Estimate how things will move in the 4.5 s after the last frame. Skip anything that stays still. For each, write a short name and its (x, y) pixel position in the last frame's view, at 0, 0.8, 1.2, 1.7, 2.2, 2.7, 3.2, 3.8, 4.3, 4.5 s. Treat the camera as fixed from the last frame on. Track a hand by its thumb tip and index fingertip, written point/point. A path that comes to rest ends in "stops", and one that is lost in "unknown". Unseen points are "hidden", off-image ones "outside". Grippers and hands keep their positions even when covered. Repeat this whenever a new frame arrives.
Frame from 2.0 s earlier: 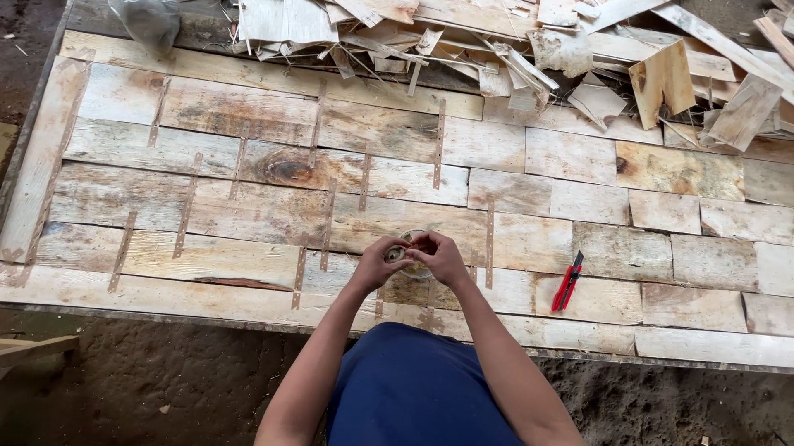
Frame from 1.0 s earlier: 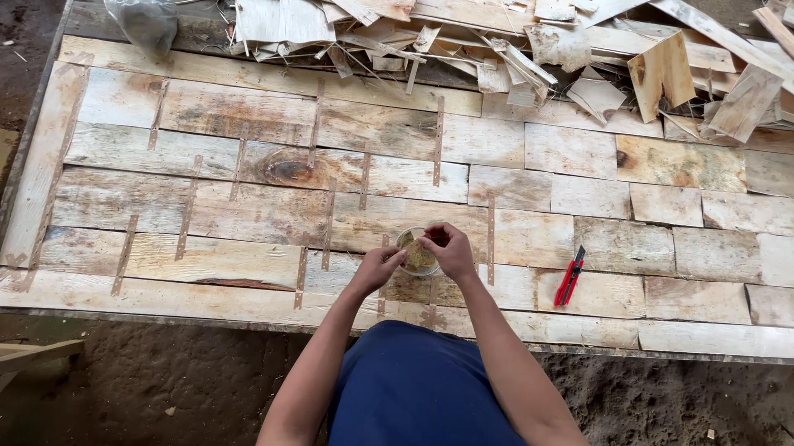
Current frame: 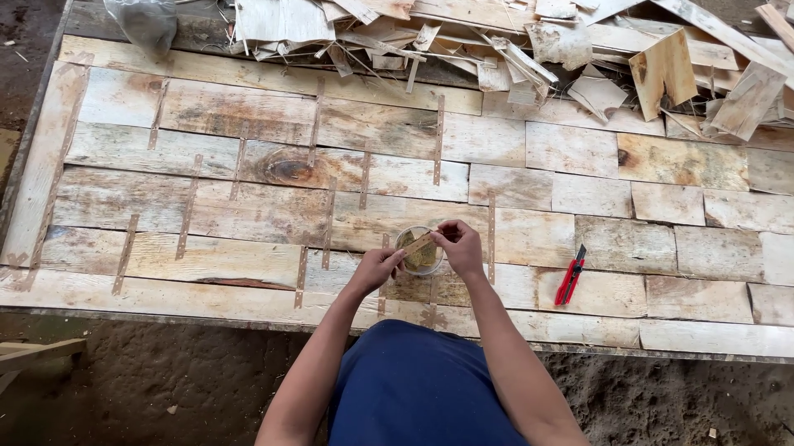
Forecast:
right hand: (431, 232)/(439, 227) (440, 229)/(449, 225) (444, 228)/(452, 224) (447, 230)/(454, 225) (444, 235)/(446, 230) (403, 248)/(404, 255) (416, 240)/(414, 242) (399, 254)/(404, 243) stops

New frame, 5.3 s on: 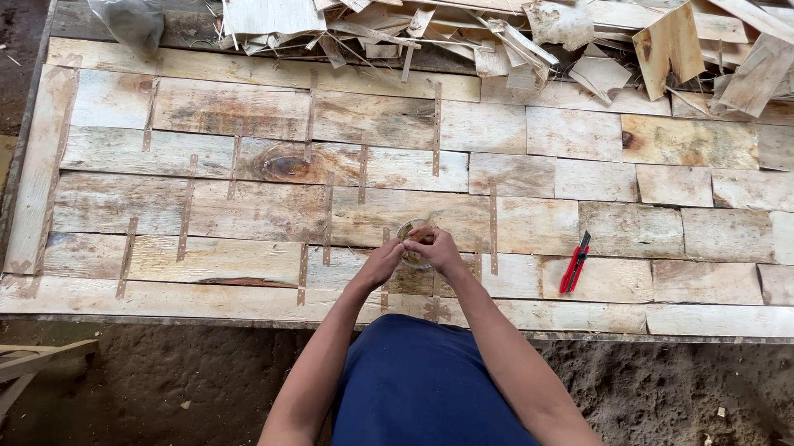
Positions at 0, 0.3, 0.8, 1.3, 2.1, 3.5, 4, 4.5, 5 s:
small roll of brown paper tape: hidden hidden (412, 237) (393, 248) (360, 243) (354, 244) stops
strip of perforated brown paper tape: (418, 230) (419, 229) (422, 230) (440, 219) (434, 218) (425, 246) hidden hidden hidden
left hand: (407, 245)/(410, 252) (405, 245)/(409, 250) (403, 244)/(407, 246) (390, 238)/(403, 239) (375, 243)/(367, 236) (411, 269)/(423, 245) (414, 275)/(426, 242) (417, 281)/(430, 243) (420, 277)/(426, 233)
right hand: (403, 244)/(408, 234) (404, 244)/(409, 232) (401, 243)/(410, 231) (431, 216)/(432, 216) (436, 220)/(442, 217) (425, 250)/(425, 252) stops

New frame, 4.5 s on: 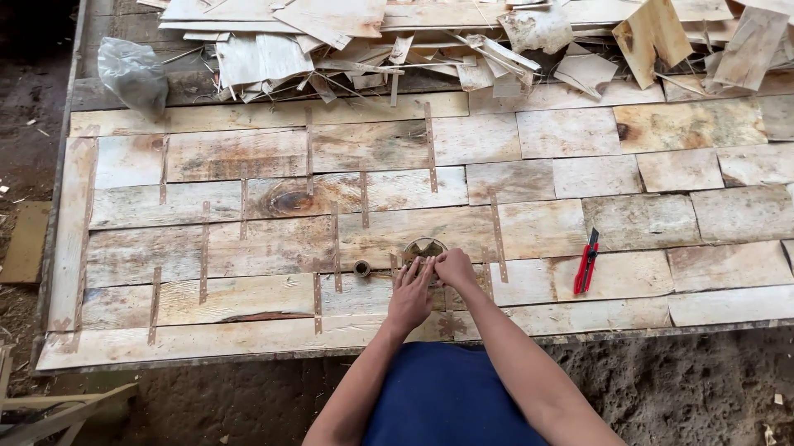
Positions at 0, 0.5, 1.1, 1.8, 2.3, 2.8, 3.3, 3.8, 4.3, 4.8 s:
strip of perforated brown paper tape: hidden hidden (438, 261) (452, 256) (481, 235) (494, 235) (487, 228) stops
left hand: (426, 297)/(434, 259) (428, 293)/(428, 250) (435, 292)/(427, 248) (437, 291)/(430, 249) (461, 253)/(465, 237) (489, 241)/(491, 229) (484, 230)/(472, 216) (487, 225)/(467, 215) (474, 240)/(468, 221) (478, 239)/(475, 224)
right hand: (434, 264)/(429, 270) (432, 263)/(429, 267) (448, 261)/(448, 262) (472, 253)/(473, 254) (502, 233)/(499, 234) (505, 233)/(503, 237) (494, 230)/(494, 209) (494, 222)/(500, 209) (500, 221)/(501, 203) (507, 216)/(508, 199)

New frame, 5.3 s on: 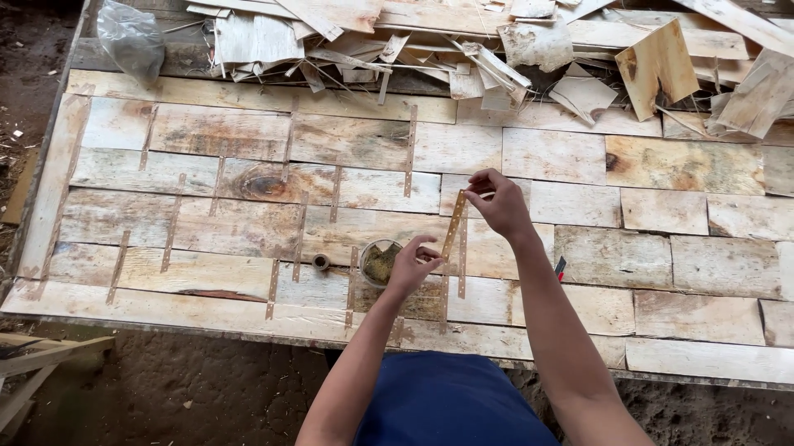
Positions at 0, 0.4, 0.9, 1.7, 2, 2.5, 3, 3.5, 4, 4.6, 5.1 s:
strip of perforated brown paper tape: (453, 225) (447, 217) (444, 201) (440, 197) stops
left hand: (441, 265)/(436, 241) (440, 252)/(432, 238) (441, 229)/(431, 224) (436, 223)/(427, 221) stops
right hand: (465, 194)/(470, 182) (455, 184)/(457, 173) (449, 175)/(448, 164) (443, 170)/(443, 161) (442, 171)/(444, 161) (443, 170)/(444, 159) (443, 170)/(445, 160) (441, 170)/(443, 158) (441, 169)/(448, 159) (441, 170)/(450, 154) (444, 185)/(434, 166)

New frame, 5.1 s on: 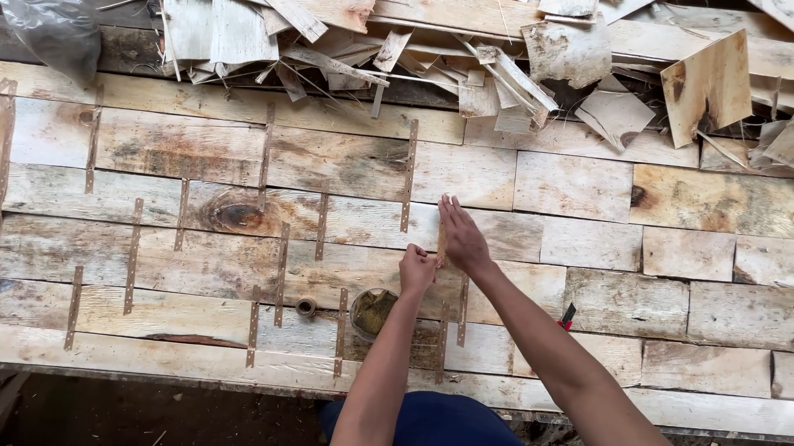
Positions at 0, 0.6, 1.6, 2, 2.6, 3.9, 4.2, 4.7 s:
left hand: (438, 261)/(427, 258) (438, 261)/(428, 257) (434, 263)/(429, 261) (424, 265)/(425, 248) (423, 263)/(427, 245) (440, 283)/(446, 256) (438, 280)/(443, 254) (437, 281)/(440, 260)
right hand: (447, 227)/(437, 204) (445, 221)/(441, 197) (442, 239)/(438, 213) (441, 248)/(437, 222) (441, 275)/(434, 248) (453, 267)/(436, 241) (446, 260)/(431, 232) (441, 239)/(439, 208)

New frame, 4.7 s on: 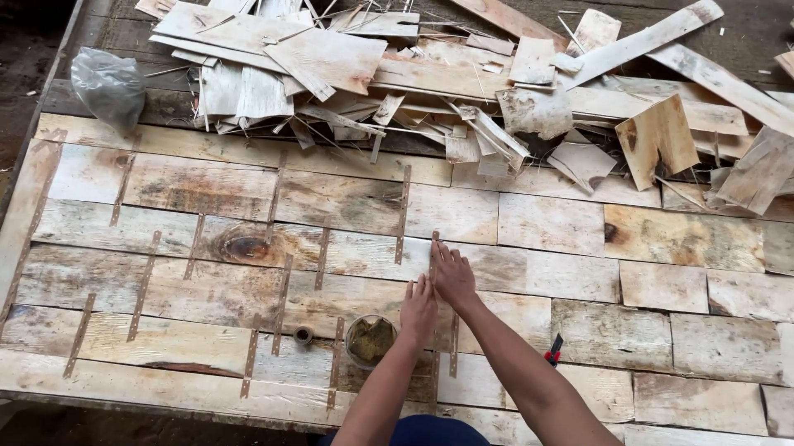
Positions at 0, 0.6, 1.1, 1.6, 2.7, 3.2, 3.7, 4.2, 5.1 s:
left hand: (430, 310)/(433, 290) (430, 309)/(434, 286) (429, 308)/(435, 284) (427, 308)/(436, 286) (428, 306)/(436, 288) (442, 309)/(448, 301) (455, 392)/(466, 385) (395, 426)/(390, 418) (302, 368)/(299, 342)
right hand: (433, 271)/(432, 242) (434, 266)/(427, 237) (434, 271)/(431, 236) (438, 268)/(435, 234) (439, 299)/(426, 275) (443, 321)/(447, 327) (480, 322)/(452, 317) (413, 342)/(413, 347) (399, 364)/(404, 359)

